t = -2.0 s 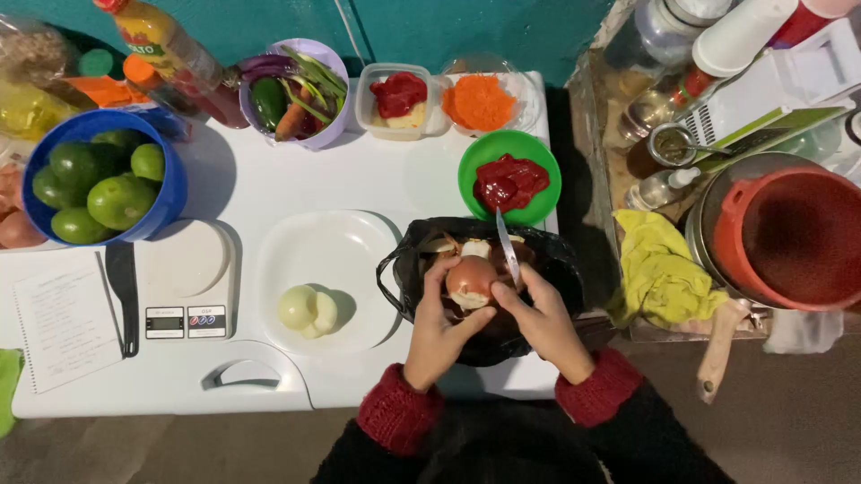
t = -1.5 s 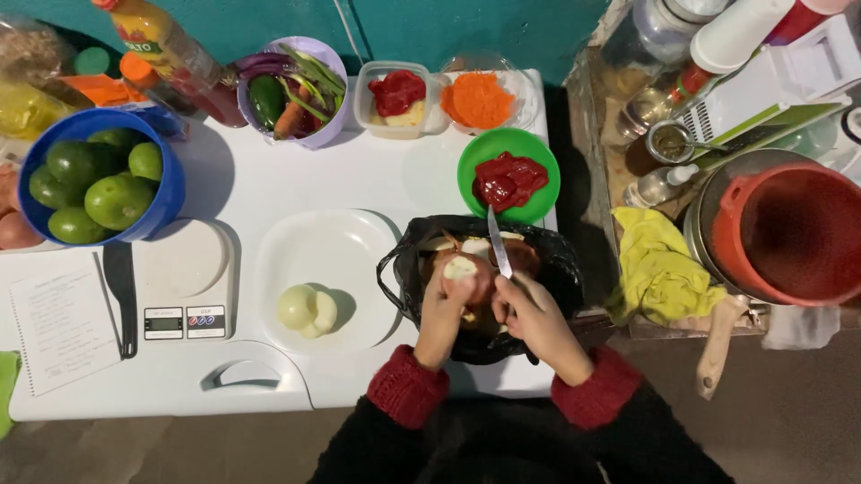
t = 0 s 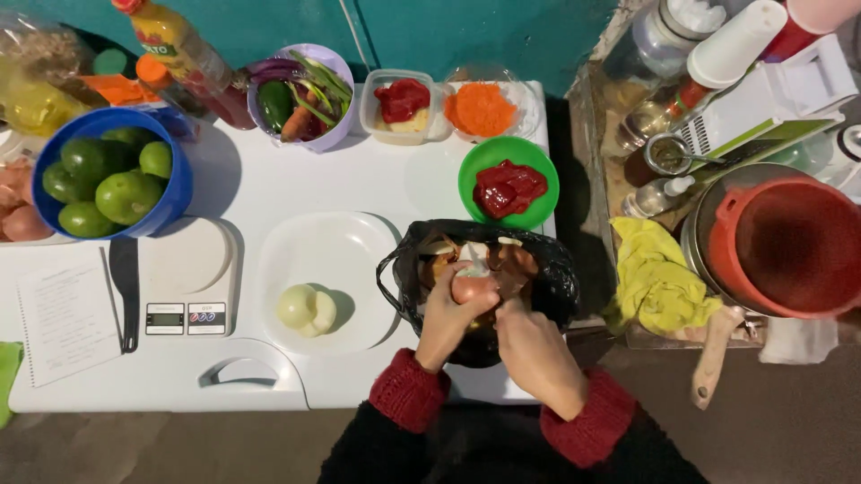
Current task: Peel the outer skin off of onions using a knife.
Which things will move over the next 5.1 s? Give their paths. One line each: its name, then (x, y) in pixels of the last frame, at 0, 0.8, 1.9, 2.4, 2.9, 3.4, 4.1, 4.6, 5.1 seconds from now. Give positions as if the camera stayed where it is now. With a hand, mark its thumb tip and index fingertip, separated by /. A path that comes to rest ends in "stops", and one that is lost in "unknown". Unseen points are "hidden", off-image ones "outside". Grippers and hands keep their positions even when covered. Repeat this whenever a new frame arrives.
brown-skinned onion: (474, 285) (474, 289) (471, 285) (450, 277) (474, 309) (474, 303) (473, 303) (473, 306) (453, 282)
small black-handled knife: (495, 285) (499, 302) (495, 296) (509, 288) (476, 275) (487, 260) (478, 259) (484, 255) (491, 258)
left hand: (493, 295)/(474, 265) (475, 272)/(465, 253) (479, 273)/(463, 262) (461, 269)/(424, 249) (465, 276)/(476, 285) (463, 269)/(474, 277) (465, 271)/(478, 283) (474, 282)/(484, 274) (435, 264)/(451, 259)
right hand: (502, 319)/(505, 314) (497, 340)/(509, 334) (490, 344)/(505, 318) (514, 329)/(520, 319) (469, 324)/(476, 285) (484, 300)/(487, 289) (481, 297)/(477, 284) (483, 289)/(486, 281) (492, 281)/(491, 277)

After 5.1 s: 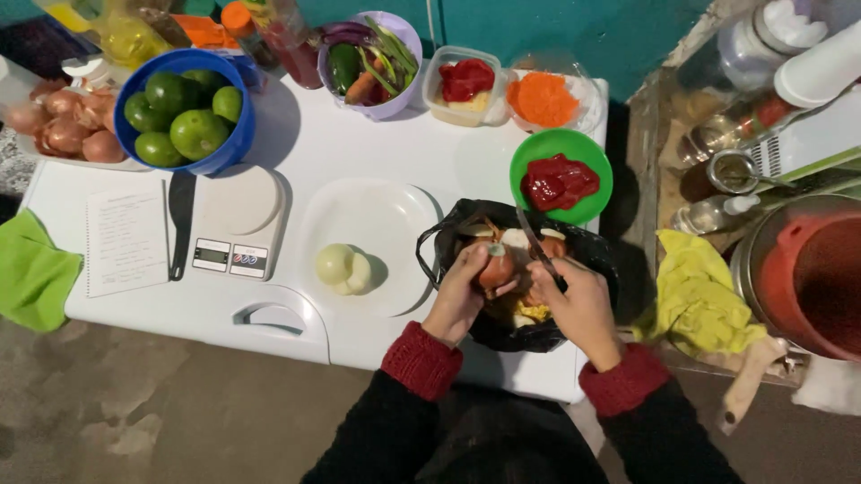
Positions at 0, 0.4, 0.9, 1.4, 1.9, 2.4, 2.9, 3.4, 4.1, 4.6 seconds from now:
brown-skinned onion: (494, 266) (495, 271) (500, 277) (506, 279) (507, 279) (507, 287) (505, 288) (507, 294) (502, 289) (489, 276)
small black-handled knife: (538, 247) (516, 250) (517, 241) (513, 251) (515, 249) (516, 256) (520, 257) (512, 265) (513, 267) (534, 254)
left hand: (480, 246)/(495, 245) (477, 251)/(503, 243) (485, 251)/(510, 253) (497, 255)/(520, 261) (499, 249)/(511, 249) (499, 259)/(514, 267) (498, 259)/(512, 269) (497, 267)/(511, 272) (490, 269)/(500, 272) (519, 272)/(488, 258)
right hand: (536, 270)/(535, 266) (515, 276)/(511, 254) (517, 285)/(517, 262) (518, 293)/(511, 241) (504, 305)/(519, 263) (497, 310)/(505, 273) (500, 303)/(513, 282) (496, 308)/(504, 280) (500, 288)/(501, 284) (519, 285)/(520, 280)

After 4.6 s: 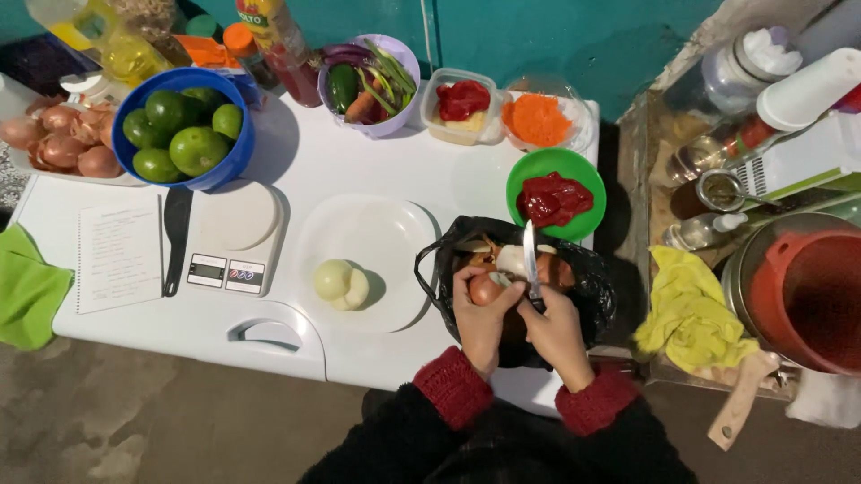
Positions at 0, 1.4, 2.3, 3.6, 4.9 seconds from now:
brown-skinned onion: (488, 288) (492, 282) (495, 280) (502, 304) (494, 282)
small black-handled knife: (531, 265) (520, 262) (529, 249) (492, 289) (519, 261)
left hand: (518, 284)/(487, 270) (517, 286)/(491, 264) (478, 256)/(497, 261) (490, 274)/(504, 280) (501, 276)/(495, 263)
right hand: (517, 296)/(518, 291) (521, 292)/(516, 289) (529, 276)/(520, 291) (492, 331)/(506, 288) (517, 282)/(522, 279)

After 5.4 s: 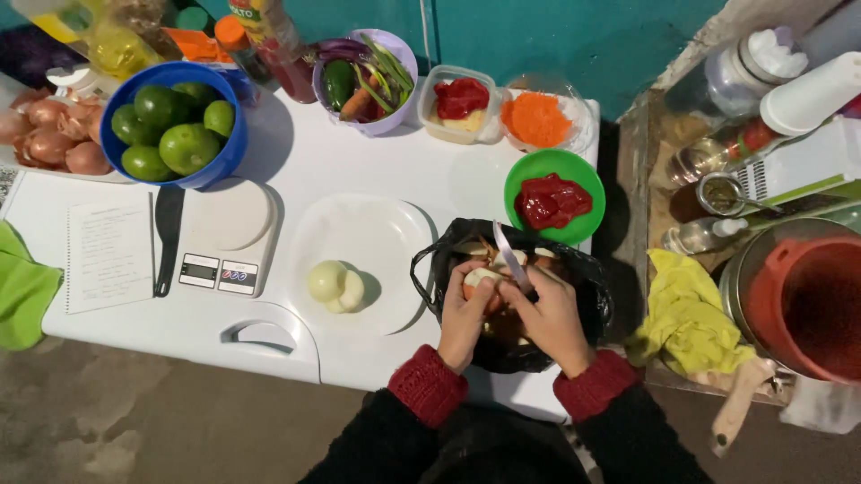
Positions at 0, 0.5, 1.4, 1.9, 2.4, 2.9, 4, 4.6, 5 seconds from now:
brown-skinned onion: (483, 288) (494, 295) (491, 292) (485, 286) (496, 289) (500, 282) (495, 309) (498, 299) (492, 291)
small black-handled knife: (513, 261) (519, 268) (530, 259) (501, 278) (522, 286) hidden (499, 287) (506, 306) (517, 315)
left hand: (488, 279)/(485, 267) (511, 299)/(493, 273) (500, 295)/(492, 274) (476, 272)/(493, 263) (497, 282)/(503, 273) (510, 285)/(502, 264) (487, 272)/(510, 281) (492, 269)/(516, 286) (487, 268)/(506, 271)
right hand: (504, 284)/(506, 269) (529, 293)/(524, 289) (522, 293)/(524, 290) (517, 327)/(526, 299) (518, 334)/(526, 318) (505, 333)/(516, 311) (502, 328)/(527, 304) (515, 317)/(543, 310) (525, 330)/(550, 316)

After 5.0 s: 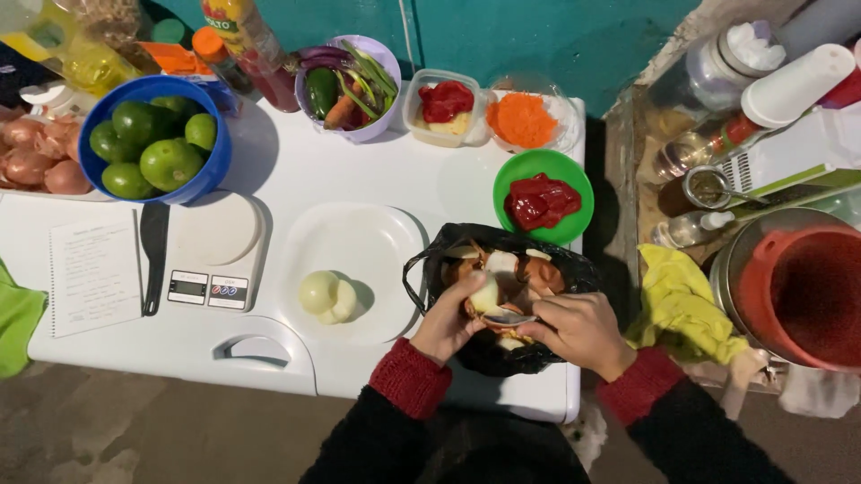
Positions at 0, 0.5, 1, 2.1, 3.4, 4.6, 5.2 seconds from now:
brown-skinned onion: (484, 294) (454, 281) (476, 304) (485, 315) (450, 283) (473, 315) (474, 306)
small black-handled knife: (510, 319) (531, 288) (484, 277) (494, 293) (519, 310) (460, 310) (499, 332)
left hand: (478, 272)/(497, 274) (437, 265)/(452, 260) (461, 270)/(489, 276) (476, 273)/(496, 280) (424, 261)/(456, 260) (460, 285)/(482, 288) (454, 275)/(486, 282)
right hand: (518, 333)/(542, 317) (530, 307)/(555, 308) (484, 322)/(518, 305) (498, 308)/(503, 311) (519, 322)/(543, 312) (480, 322)/(500, 319) (497, 346)/(523, 326)

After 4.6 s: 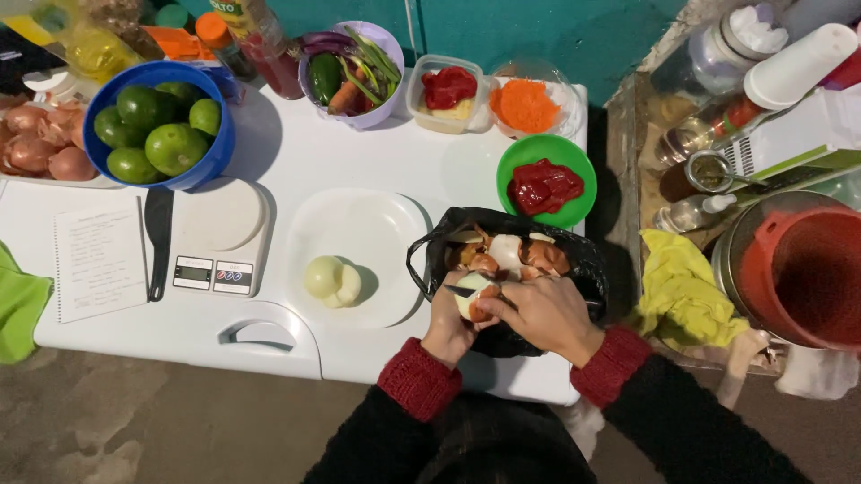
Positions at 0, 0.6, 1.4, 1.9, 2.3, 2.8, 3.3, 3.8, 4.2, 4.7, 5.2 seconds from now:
brown-skinned onion: (476, 297) (477, 288) (448, 275) (474, 291) (480, 294) (470, 271) (462, 270) (493, 308) (450, 315) (445, 303) (481, 299)
small black-handled knife: (464, 292) (503, 312) (510, 292) (483, 264) (478, 279) (508, 307) (524, 309) (562, 260) (599, 222) (529, 271) (507, 285)
left hand: (463, 269)/(486, 272) (458, 257)/(490, 265) (430, 254)/(450, 267) (458, 265)/(481, 253) (462, 263)/(485, 267) (450, 248)/(480, 248) (427, 242)/(477, 237) (491, 301)/(500, 286) (459, 315)/(460, 299) (452, 296)/(444, 284) (476, 293)/(490, 282)
right hand: (484, 303)/(503, 301) (501, 325)/(526, 306) (521, 299)/(538, 282) (478, 312)/(525, 293) (483, 304)/(496, 298) (497, 323)/(533, 312) (537, 315)/(544, 312) (571, 255)/(576, 252) (616, 230)/(605, 237) (518, 304)/(533, 278) (511, 304)/(516, 284)

